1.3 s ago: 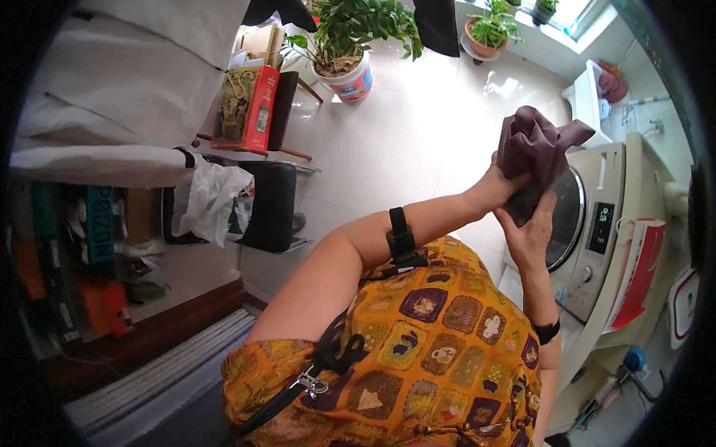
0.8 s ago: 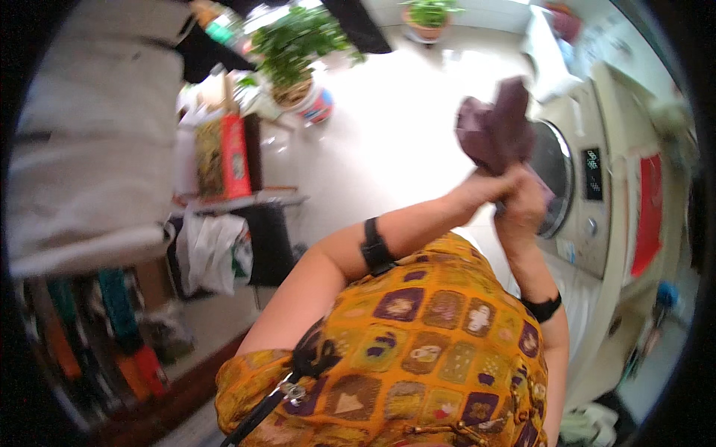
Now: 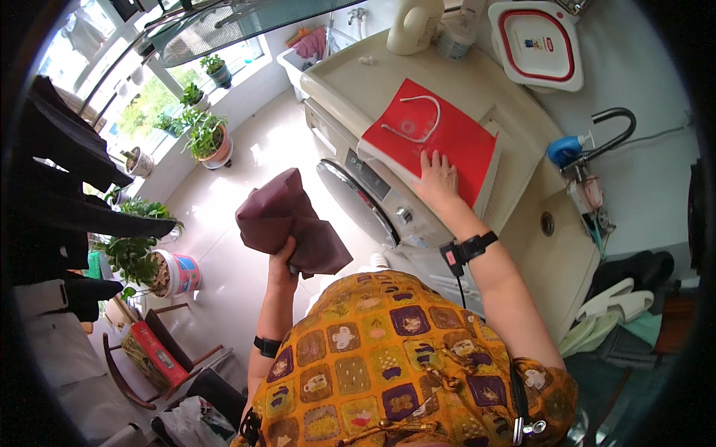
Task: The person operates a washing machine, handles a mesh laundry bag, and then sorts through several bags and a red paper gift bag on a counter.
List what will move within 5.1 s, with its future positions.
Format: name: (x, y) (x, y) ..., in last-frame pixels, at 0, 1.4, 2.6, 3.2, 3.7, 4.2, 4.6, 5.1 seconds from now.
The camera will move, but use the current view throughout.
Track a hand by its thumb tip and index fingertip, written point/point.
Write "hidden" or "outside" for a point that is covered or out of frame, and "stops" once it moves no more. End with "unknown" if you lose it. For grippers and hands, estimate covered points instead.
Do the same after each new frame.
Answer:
purple fabric bag: (286, 221) (225, 325) (246, 355) (282, 398) (297, 365) (289, 370) (289, 335) (243, 310)
red paper gift bag: (431, 143) (211, 247) (217, 258) (246, 277) (249, 257) (233, 252) (210, 205) (201, 212)
left hand: (291, 239)/(293, 226) (236, 324)/(227, 311) (259, 360)/(241, 370) (295, 389)/(275, 391) (308, 364)/(274, 370) (327, 376)/(264, 355) (308, 334)/(286, 332) (260, 306)/(245, 303)
right hand: (418, 180)/(429, 149) (273, 203)/(258, 199) (260, 199)/(256, 202) (287, 198)/(271, 208) (296, 180)/(267, 190) (298, 186)/(277, 188) (261, 161)/(250, 159) (257, 187)/(246, 193)

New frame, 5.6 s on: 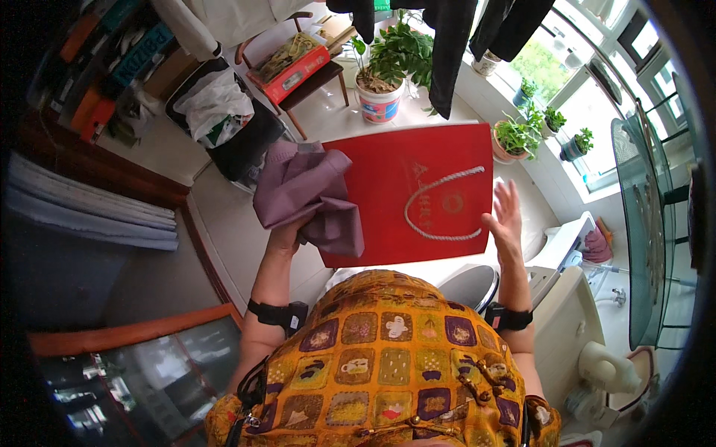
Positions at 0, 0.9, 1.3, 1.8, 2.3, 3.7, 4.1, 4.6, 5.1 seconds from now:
purple fabric bag: (310, 193) (289, 187) (306, 194) (306, 199) (333, 227) (356, 217) (272, 181) (294, 157) (306, 125)
red paper gift bag: (412, 196) (406, 209) (425, 199) (421, 208) (419, 191) (392, 263) (374, 195) (349, 139) (377, 108)
left hand: (314, 210)/(307, 186) (294, 203)/(301, 185) (307, 213)/(318, 194) (314, 216)/(327, 199) (314, 225)/(318, 204) (348, 226)/(358, 223) (284, 198)/(296, 186) (298, 163)/(300, 158) (311, 129)/(302, 128)
right hand: (479, 214)/(505, 184) (478, 201)/(469, 200) (495, 205)/(487, 202) (487, 213)/(477, 208) (450, 215)/(475, 154) (428, 259)/(434, 242) (432, 188)/(430, 187) (380, 146)/(373, 140) (393, 101)/(396, 100)

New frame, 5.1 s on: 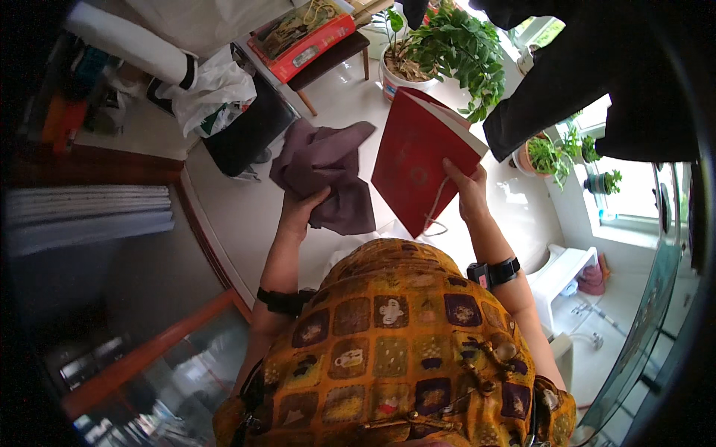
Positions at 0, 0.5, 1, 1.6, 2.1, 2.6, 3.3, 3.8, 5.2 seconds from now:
purple fabric bag: (324, 173) (431, 136) (382, 118) (361, 38) (350, 37) (351, 56) (320, 92) (326, 96) (317, 89)
red paper gift bag: (423, 162) (421, 87) (443, 115) (424, 102) (423, 83) (419, 48) (396, 52) (405, 78) (368, 79)
red and gold patterned gift box: (302, 37) (302, 37) (302, 37) (302, 37) (302, 22) (312, 22) (320, 46) (322, 46) (310, 37)
left hand: (332, 188)/(317, 169) (438, 156)/(405, 128) (382, 128)/(367, 118) (354, 23)/(356, 18) (342, 28)/(347, 23) (342, 48)/(344, 46) (324, 86)/(327, 85) (322, 90)/(334, 80) (308, 83)/(318, 73)
right hand: (447, 161)/(448, 152) (464, 116)/(445, 117) (459, 106)/(459, 105) (436, 105)/(438, 102) (435, 85)/(438, 82) (434, 45)/(434, 44) (406, 41)/(405, 44) (416, 62)/(416, 65) (371, 58)/(373, 59)

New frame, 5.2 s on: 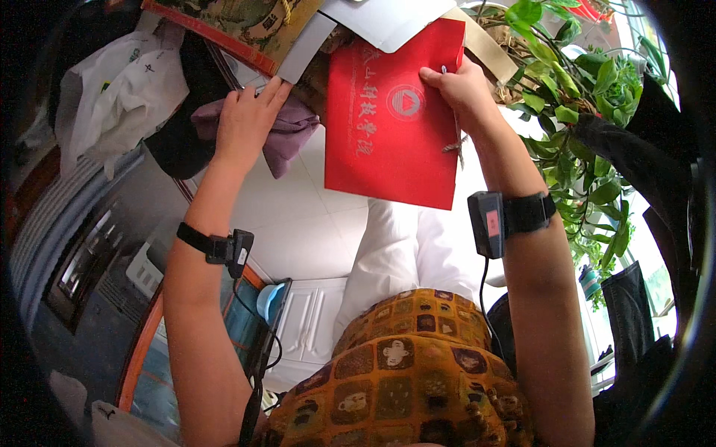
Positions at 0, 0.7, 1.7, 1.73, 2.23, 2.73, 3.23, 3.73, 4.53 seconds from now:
purple fabric bag: (277, 129) (292, 177) (252, 50) (255, 50) (256, 53) (327, 29) (296, 24) (302, 29) (342, 39)
red paper gift bag: (392, 117) (410, 114) (400, 112) (400, 113) (388, 120) (388, 149) (386, 137) (388, 142) (411, 145)
red and gold patterned gift box: (246, 28) outside stops
left hand: (262, 107)/(285, 78) (263, 164)/(281, 124) (267, 49)/(284, 42) (270, 49)/(286, 43) (286, 46)/(305, 29) (337, 44)/(336, 26) (312, 35)/(323, 18) (330, 32)/(334, 18) (375, 57)/(361, 27)
right hand: (418, 66)/(423, 61) (425, 62)/(426, 60) (402, 56)/(424, 58) (400, 55)/(422, 58) (396, 67)/(411, 69) (410, 70)/(420, 79) (399, 67)/(414, 79) (400, 66)/(407, 79) (399, 41)/(397, 41)

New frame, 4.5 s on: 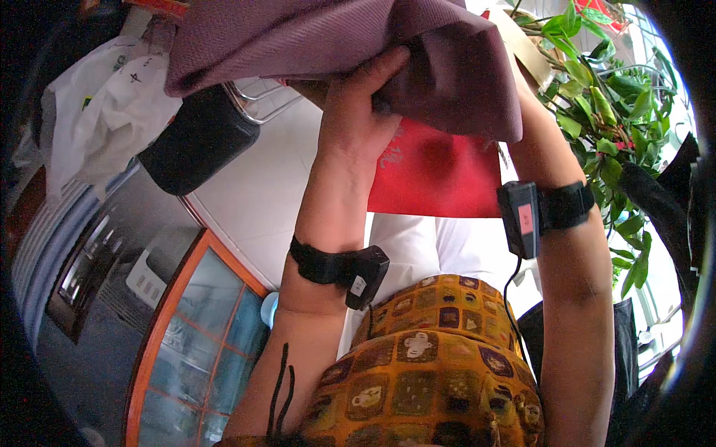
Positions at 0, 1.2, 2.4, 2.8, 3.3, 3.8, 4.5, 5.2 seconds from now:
purple fabric bag: (369, 47) (382, 152) (340, 106) (321, 93) (330, 117) stops
red paper gift bag: (439, 168) (502, 257) (512, 266) (493, 229) (494, 212) (484, 187) (511, 178) (483, 163)
brown cardboard box: (524, 50) (485, 120) (462, 122) (448, 106) (449, 122) (455, 118) (454, 117) (456, 107)
left hand: (410, 72)/(392, 33) (376, 179)/(388, 157) (349, 122)/(383, 89) (312, 121)/(351, 104) (331, 153)/(356, 134) (334, 154)/(350, 132) (324, 153)/(351, 129) (340, 158)/(353, 131)
right hand: (427, 48)/(422, 47) (532, 224)/(531, 208) (531, 240)/(533, 223) (515, 188)/(518, 176) (516, 196)/(514, 167) (501, 134)/(496, 134) (533, 107)/(525, 94) (492, 110)/(485, 113)

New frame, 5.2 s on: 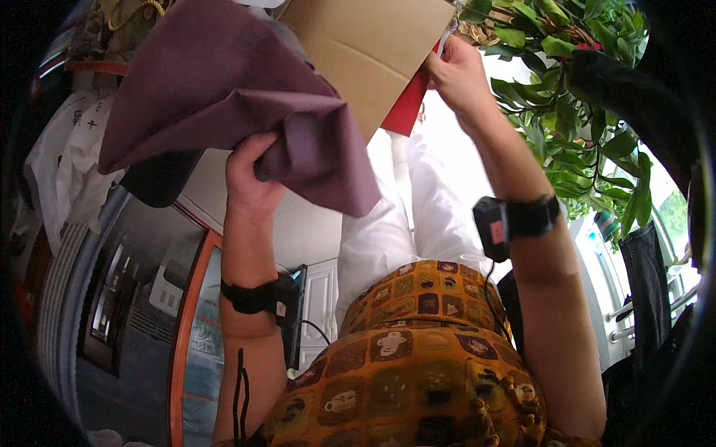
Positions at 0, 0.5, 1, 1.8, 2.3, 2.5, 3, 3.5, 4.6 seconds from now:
purple fabric bag: (241, 106) (267, 126) (423, 130) (339, 36) (384, 88) (432, 107) (510, 162) (437, 159) (449, 203)
red paper gift bag: (409, 103) (225, 113) stops
red and gold patterned gift box: (112, 34) (112, 34) (112, 34) (106, 79) (121, 87) (118, 89) (152, 90) (152, 90) (126, 78)
brown cardboard box: (369, 54) (373, 47) (373, 47) (373, 47) (373, 47) (373, 47) (333, 59) (342, 60) (251, 123)
left hand: (260, 139)/(269, 109) (292, 162)/(290, 141) (347, 189)/(325, 148) outside (195, 59)/(176, 33) (194, 63)/(176, 40) (328, 120)/(347, 84) (333, 118)/(349, 72) (202, 48)/(195, 26)
right hand: (413, 46)/(411, 51) (438, 81)/(445, 75) (426, 181)/(439, 103) (317, 72)/(282, 23) (401, 156)/(378, 124) (452, 168)/(443, 137) (494, 212)/(498, 196) (443, 224)/(437, 202) (502, 277)/(507, 210)

